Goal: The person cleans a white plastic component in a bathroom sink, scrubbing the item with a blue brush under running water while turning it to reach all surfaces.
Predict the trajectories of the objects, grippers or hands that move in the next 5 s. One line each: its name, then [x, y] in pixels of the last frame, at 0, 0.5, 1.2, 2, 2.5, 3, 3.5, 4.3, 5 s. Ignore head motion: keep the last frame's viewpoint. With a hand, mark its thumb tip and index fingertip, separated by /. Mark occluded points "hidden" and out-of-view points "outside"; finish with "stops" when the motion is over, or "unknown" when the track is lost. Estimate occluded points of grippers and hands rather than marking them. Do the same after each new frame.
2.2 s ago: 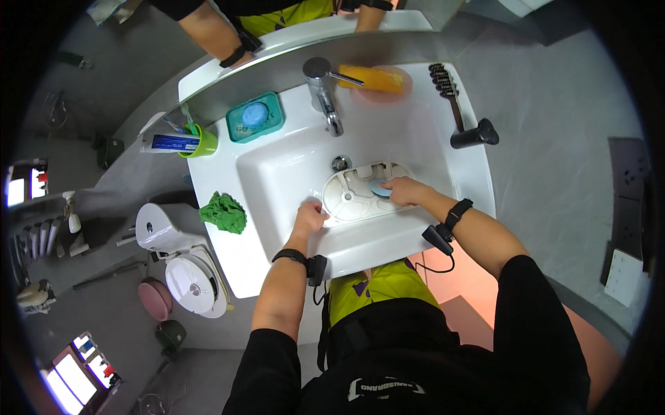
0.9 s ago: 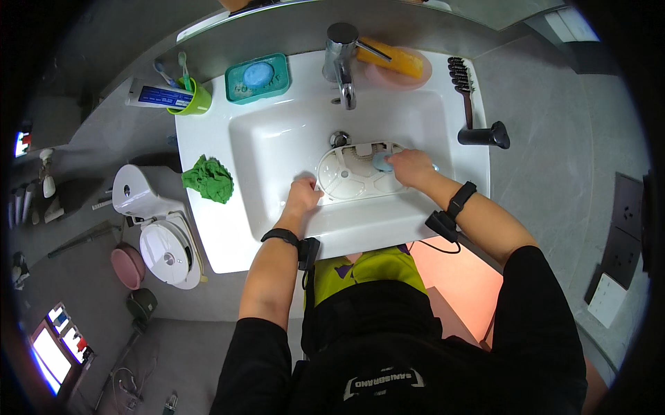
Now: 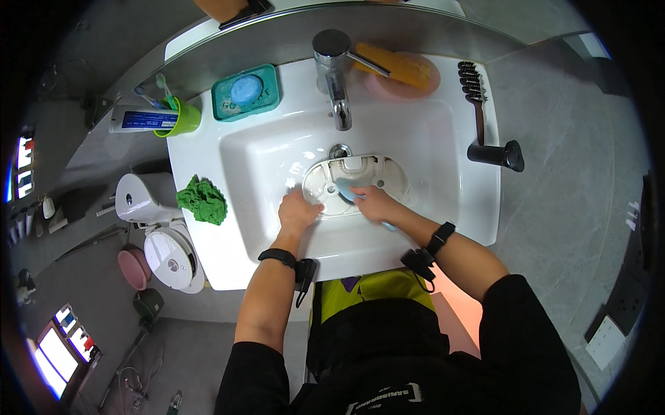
white plastic tray: [354, 186] [351, 183] [351, 182] [341, 183] [340, 180] [341, 176] [340, 178] [343, 164] [347, 169]
light blue scrub brush: [361, 201] [387, 170] [386, 185] [386, 187] [388, 168] [375, 201] [389, 197] [380, 179] [375, 186]
left hand: [308, 216]/[290, 207] [310, 216]/[291, 210] [308, 217]/[286, 210] [298, 218]/[275, 214] [298, 216]/[282, 209] [300, 216]/[282, 209] [298, 217]/[281, 210] [312, 213]/[294, 212] [309, 211]/[286, 210]
right hand: [348, 210]/[341, 198] [379, 187]/[375, 182] [379, 201]/[369, 184] [382, 201]/[374, 186] [381, 186]/[373, 168] [372, 217]/[359, 201] [389, 213]/[372, 199] [367, 185]/[366, 192] [363, 205]/[365, 203]

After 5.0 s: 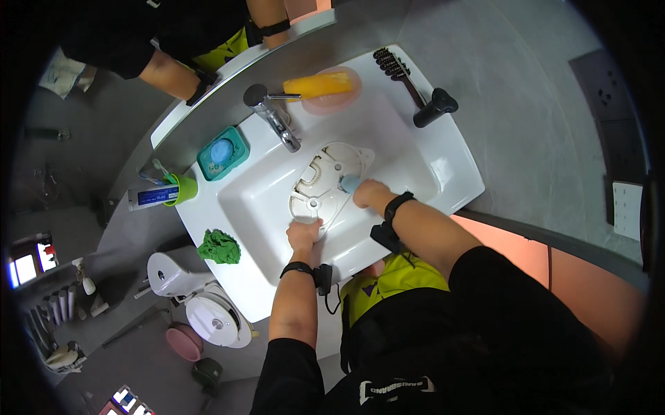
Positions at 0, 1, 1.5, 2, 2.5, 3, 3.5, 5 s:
white plastic tray: [328, 184] [326, 191] [332, 179] [325, 172] [323, 173] [327, 172] [330, 178] [355, 180]
light blue scrub brush: [356, 187] [372, 184] [349, 194] [351, 187] [351, 168] [321, 183] [353, 136] [414, 173]
left hand: [310, 230]/[291, 238] [305, 235]/[287, 240] [313, 233]/[300, 230] [310, 227]/[309, 221] [316, 226]/[307, 220] [319, 230]/[307, 226] [314, 228]/[302, 223] [311, 216]/[312, 215]
right hand: [352, 207]/[354, 205] [366, 196]/[365, 188] [351, 213]/[354, 203] [354, 205]/[362, 194] [356, 188]/[359, 173] [325, 202]/[336, 193] [346, 166]/[350, 158] [404, 186]/[399, 186]

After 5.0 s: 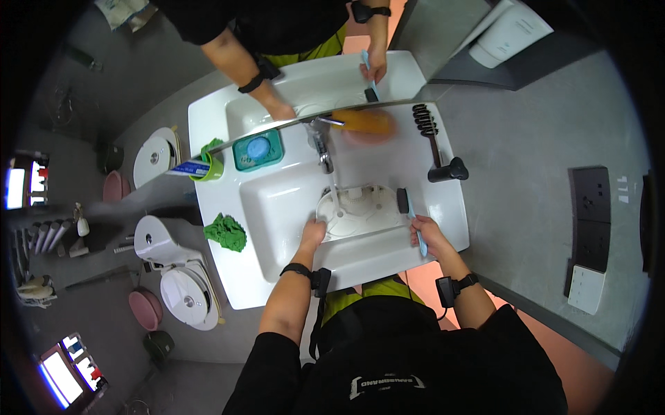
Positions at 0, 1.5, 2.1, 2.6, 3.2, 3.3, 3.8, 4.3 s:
white plastic tray: [359, 212] [331, 222] [335, 212] [347, 207] [368, 197] [369, 196] [336, 204] [311, 210]
light blue scrub brush: [412, 220] [404, 210] [453, 214] stops
left hand: [312, 232]/[312, 231] [282, 248]/[282, 248] [284, 241]/[286, 241] [292, 228]/[290, 226] [310, 222]/[309, 218] [311, 220]/[309, 216] [280, 221]/[275, 226] [259, 235]/[253, 236]
right hand: [401, 229]/[396, 227] [390, 228]/[393, 214] [442, 229]/[444, 225] [401, 222]/[407, 218] [394, 213]/[391, 212] [394, 215]/[392, 212] [370, 217]/[369, 210] [345, 220]/[344, 213]

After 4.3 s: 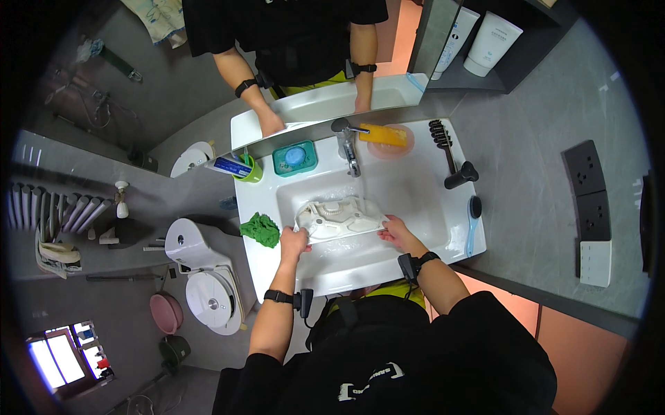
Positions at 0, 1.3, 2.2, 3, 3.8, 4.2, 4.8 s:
white plastic tray: [340, 219] [366, 217] [383, 214] [386, 199] [349, 212] [338, 224] [383, 218]
left hand: [292, 238]/[286, 240] [316, 239]/[314, 242] [329, 249]/[325, 245] [334, 239]/[328, 234] [309, 241]/[295, 243] [297, 247]/[292, 253] [335, 243]/[329, 250]
right hand: [370, 230]/[370, 225] [398, 219]/[393, 221] [412, 220]/[410, 218] [414, 206]/[412, 201] [380, 215]/[378, 210] [368, 230]/[366, 228] [410, 216]/[410, 216]

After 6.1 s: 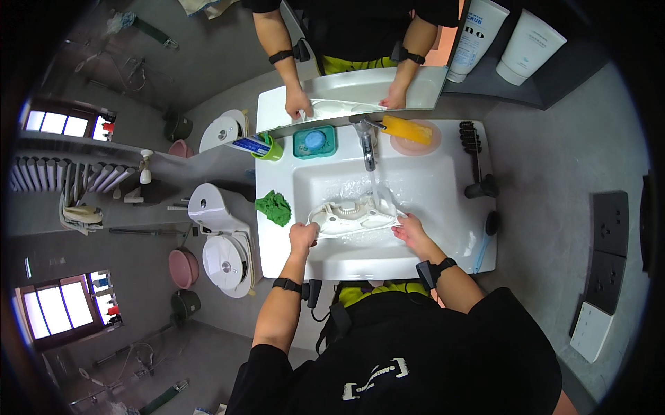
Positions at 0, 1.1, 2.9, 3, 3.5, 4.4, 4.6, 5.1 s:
white plastic tray: [353, 217] [419, 220] [401, 214] [403, 213] [418, 202] [370, 210] [365, 211] [384, 208]
left hand: [302, 234]/[298, 239] [354, 235]/[354, 231] [338, 226]/[337, 225] [341, 225]/[340, 224] [359, 219]/[357, 218] [314, 219]/[312, 216] [310, 216]/[304, 215] [326, 212]/[320, 209]
right hand: [386, 224]/[387, 222] [441, 235]/[450, 230] [432, 222]/[433, 221] [433, 222]/[436, 220] [437, 224]/[443, 215] [399, 230]/[401, 225] [392, 230]/[393, 226] [408, 228]/[413, 220]

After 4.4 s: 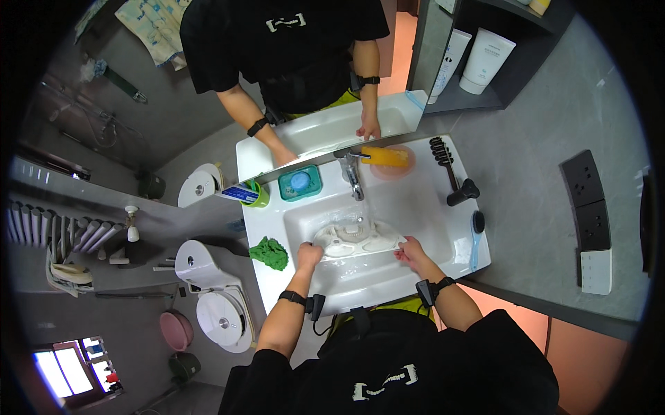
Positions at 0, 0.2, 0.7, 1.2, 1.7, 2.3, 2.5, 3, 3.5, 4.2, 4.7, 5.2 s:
white plastic tray: [356, 239] [351, 240] [370, 233] [402, 225] [376, 220] [342, 233] [348, 238] [383, 241] [401, 223] [333, 265] [329, 283] [339, 267]
left hand: [305, 258]/[301, 256] [300, 256]/[293, 255] [317, 248]/[309, 247] [350, 253]/[341, 245] [326, 251]/[318, 242] [290, 260]/[284, 260] [294, 257]/[289, 262] [322, 251]/[322, 261] [345, 247]/[336, 237] [289, 290]/[290, 289] [283, 312]/[284, 315] [294, 293]/[292, 291]
right hand: [387, 252]/[388, 246] [381, 253]/[381, 249] [396, 246]/[399, 238] [424, 242]/[427, 234] [408, 234]/[411, 227] [374, 244]/[375, 237] [381, 248]/[380, 244] [416, 247]/[416, 245] [424, 240]/[427, 235] [376, 253]/[373, 252] [365, 242]/[354, 234] [379, 244]/[378, 236]

